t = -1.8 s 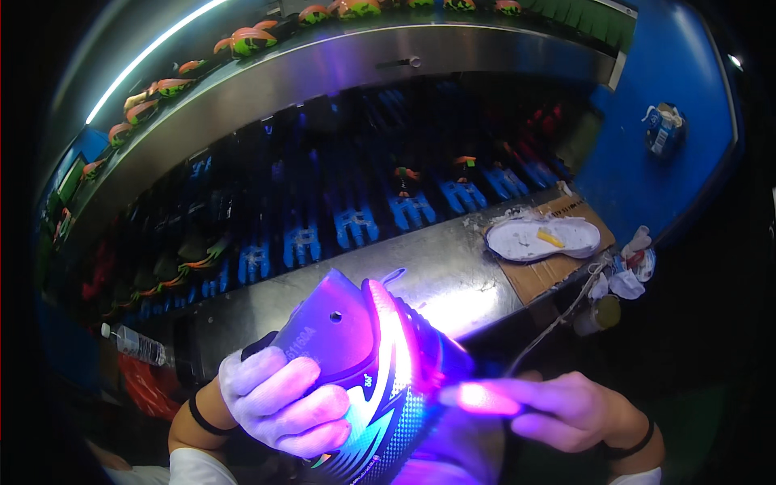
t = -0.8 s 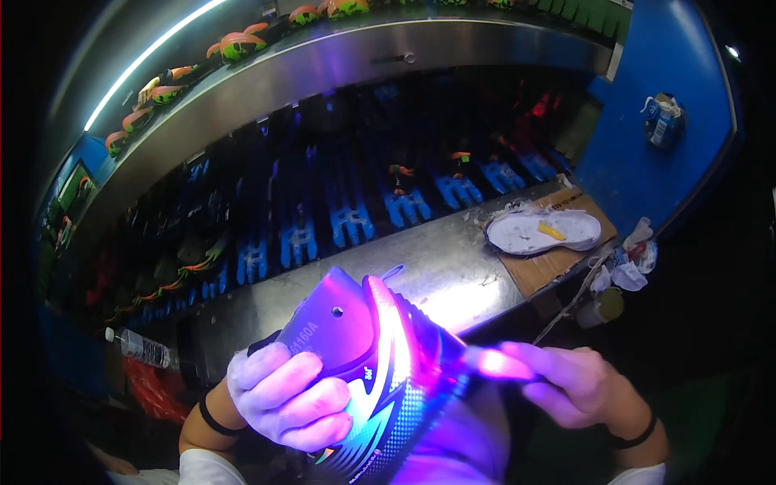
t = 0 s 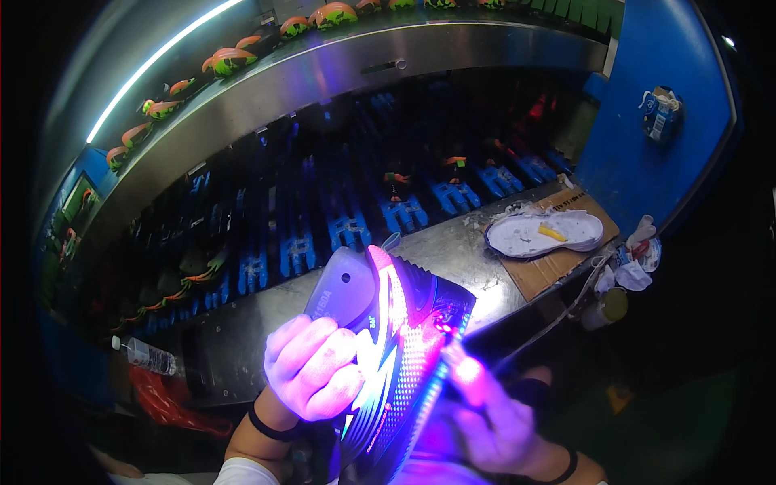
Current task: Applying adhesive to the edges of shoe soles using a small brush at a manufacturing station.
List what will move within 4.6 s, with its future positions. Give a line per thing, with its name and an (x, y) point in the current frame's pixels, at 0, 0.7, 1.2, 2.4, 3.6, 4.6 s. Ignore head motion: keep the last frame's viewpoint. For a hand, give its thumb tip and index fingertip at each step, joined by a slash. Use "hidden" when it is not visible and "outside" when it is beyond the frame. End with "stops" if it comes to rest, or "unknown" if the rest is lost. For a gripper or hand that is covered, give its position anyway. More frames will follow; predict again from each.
black patterned shoe on a last: (394, 358) (407, 339) (414, 331) (421, 361) (405, 367) (389, 347)
small adhesive brush with hose: (467, 370) (455, 408) (455, 426) (477, 413) (456, 367) (445, 406)
left hand: (358, 368)/(356, 368) (372, 328)/(378, 321) (381, 288)/(390, 278) (373, 353)/(375, 324) (361, 420)/(412, 377) (354, 379)/(396, 335)
right hand: (457, 413)/(468, 365) (467, 434)/(464, 392) (490, 439)/(479, 403) (504, 436)/(504, 395) (472, 389)/(464, 346) (466, 429)/(451, 392)

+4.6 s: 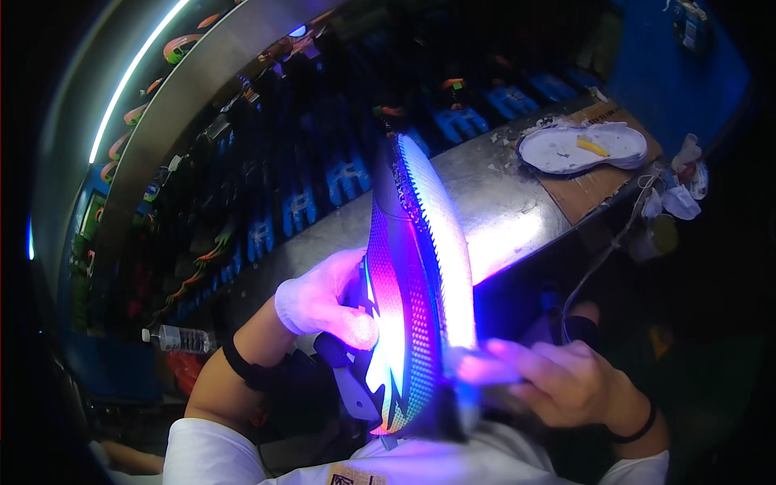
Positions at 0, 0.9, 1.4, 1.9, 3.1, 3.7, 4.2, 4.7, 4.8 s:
black patterned shoe on a last: (410, 297) (407, 382) (440, 415) (411, 418) (233, 224) (220, 230) (201, 237) stops
black patterned shoe on a last: (386, 105) (386, 105) (386, 105) (386, 105) (386, 105) (330, 81) (312, 275) (380, 320) (384, 322)
small adhesive brush with hose: (483, 367) (512, 390) (508, 391) (466, 366) (524, 185) (521, 180) (518, 196) (519, 253) (515, 275)
left hand: (369, 343)/(419, 280) (352, 352)/(399, 335) (388, 362)/(435, 362) (419, 365)/(464, 356) (253, 209)/(242, 198) (372, 98)/(367, 82) (290, 256)/(289, 244) (352, 331)/(346, 342) (349, 341)/(345, 360)
right hand: (508, 392)/(488, 352) (531, 383)/(569, 350) (523, 391)/(565, 334) (513, 371)/(519, 347) (520, 201)/(514, 201) (516, 199)/(512, 214) (518, 219)/(515, 202) (543, 322)/(528, 250) (536, 346)/(520, 271)

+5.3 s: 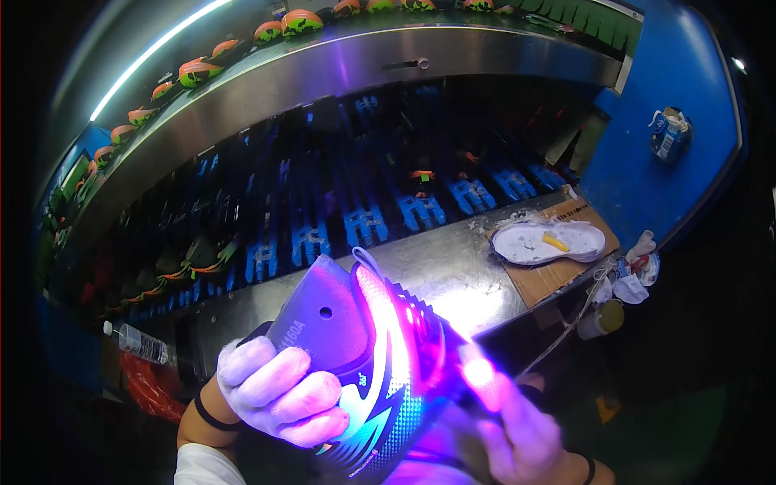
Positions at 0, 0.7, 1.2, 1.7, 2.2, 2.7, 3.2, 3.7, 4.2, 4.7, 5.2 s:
black patterned shoe on a last: (370, 370) (376, 376) (375, 369) (386, 360) (400, 343) (414, 329) (421, 326) (430, 325) (429, 333) (425, 336) (422, 363)
small adhesive brush with hose: (479, 372) (485, 400) (501, 379) (468, 379) (459, 391) (461, 388) (457, 421) (468, 423) (472, 412) (481, 404) (482, 413)
left hand: (347, 381)/(345, 399) (331, 384)/(350, 406) (342, 387)/(350, 404) (357, 363)/(352, 377) (363, 342)/(365, 350) (372, 315)/(384, 316) (395, 287)/(403, 274) (400, 284)/(417, 255) (392, 297)/(409, 257) (395, 306)/(399, 258) (381, 355)/(393, 312)
right hand: (488, 421)/(510, 368) (529, 406)/(501, 383) (521, 408)/(516, 362) (473, 419)/(477, 377) (454, 425)/(481, 375) (464, 426)/(476, 380) (492, 446)/(487, 408) (493, 441)/(495, 410) (498, 439)/(490, 408) (506, 433)/(497, 397) (510, 438)/(515, 401)

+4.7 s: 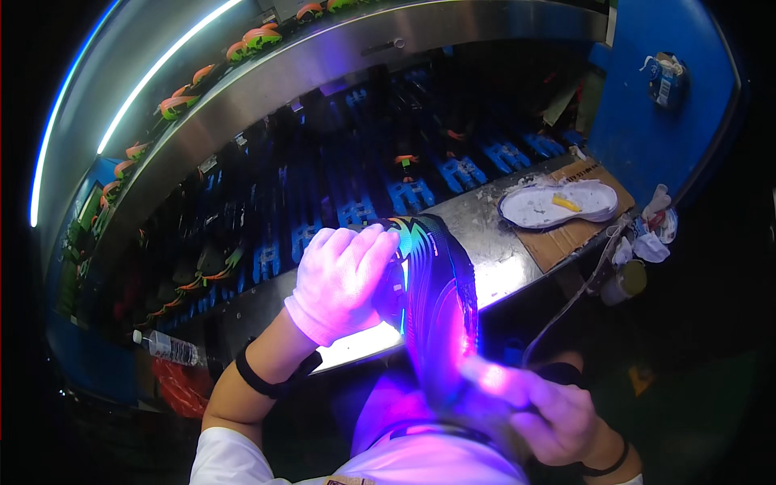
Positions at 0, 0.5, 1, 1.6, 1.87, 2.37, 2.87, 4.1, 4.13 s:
black patterned shoe on a last: (430, 309) (434, 338) (425, 363) (412, 343) (410, 341) (411, 338) (410, 341) (389, 318) (389, 319)
small adhesive brush with hose: (487, 377) (491, 386) (489, 390) (462, 339) (468, 309) (455, 324) (454, 335) (445, 405) (445, 407)
left hand: (398, 281)/(392, 232) (389, 333)/(396, 288) (378, 384)/(386, 352) (369, 400)/(393, 365) (368, 401)/(403, 365) (365, 400)/(407, 360) (364, 401)/(411, 364) (338, 366)/(391, 310) (339, 368)/(392, 311)
right hand: (517, 408)/(503, 369) (523, 414)/(523, 373) (514, 396)/(505, 361) (482, 359)/(465, 316) (484, 339)/(476, 286) (483, 348)/(466, 303) (486, 350)/(466, 312) (474, 407)/(452, 376) (477, 407)/(452, 377)

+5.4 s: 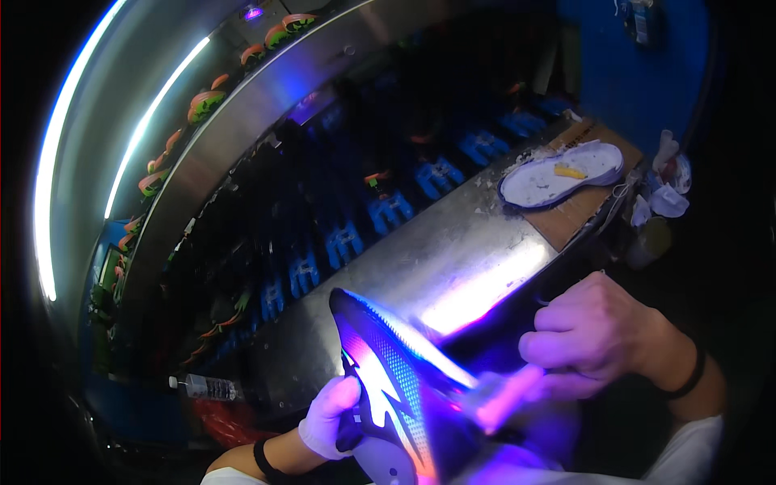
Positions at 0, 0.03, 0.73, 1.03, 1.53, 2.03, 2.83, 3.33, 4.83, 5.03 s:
black patterned shoe on a last: (398, 390) (401, 391) (439, 417) (429, 420) (428, 397) (307, 340) (236, 278) (228, 297) stops
black patterned shoe on a last: (373, 171) (373, 171) (373, 171) (373, 171) (373, 171) (373, 171) (373, 171) (334, 173) (353, 370) (338, 365)
small adhesive brush with hose: (503, 399) (504, 398) (504, 388) (513, 403) (484, 328) (471, 229) (526, 215) (511, 213) (472, 293) (429, 324)
left hand: (353, 382)/(407, 373) (353, 382)/(409, 375) (397, 386)/(451, 392) (402, 382)/(461, 390) (409, 349)/(467, 356) (313, 327)/(344, 312) (264, 263)/(255, 254) (369, 155)/(356, 141) (339, 381)/(328, 386) (309, 388)/(292, 397)
right hand: (517, 395)/(548, 357) (517, 392)/(548, 354) (518, 373)/(550, 327) (522, 383)/(550, 335) (496, 328)/(493, 339) (478, 240)/(479, 260) (534, 223)/(523, 226) (520, 226)/(511, 226) (500, 352)/(485, 295) (447, 395)/(427, 326)

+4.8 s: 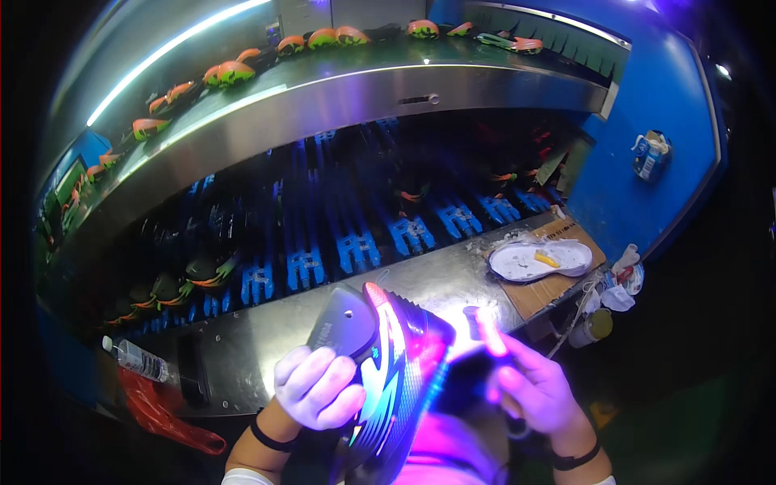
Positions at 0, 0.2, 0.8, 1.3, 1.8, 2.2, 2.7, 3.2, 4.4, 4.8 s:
black patterned shoe on a last: (388, 376) (368, 372) (417, 366) (414, 377) (396, 373) (404, 373) (421, 373) (412, 373) (414, 371) (411, 355)
small adhesive brush with hose: (487, 330) (467, 345) (507, 370) (517, 387) (505, 365) (507, 390) (517, 387) (515, 359) (510, 390) (513, 340)
left hand: (359, 385)/(363, 388) (331, 389)/(328, 395) (408, 330)/(399, 380) (400, 344)/(397, 391) (379, 368)/(379, 399) (385, 365)/(395, 397) (411, 326)/(399, 382) (393, 346)/(388, 394) (395, 370)/(401, 395) (396, 359)/(399, 367)
right hand: (505, 374)/(494, 334) (476, 398)/(463, 347) (518, 415)/(520, 364) (556, 387)/(541, 359) (522, 409)/(531, 350) (540, 403)/(533, 370) (557, 405)/(536, 370) (533, 399)/(523, 352) (555, 383)/(539, 364) (526, 384)/(520, 342)

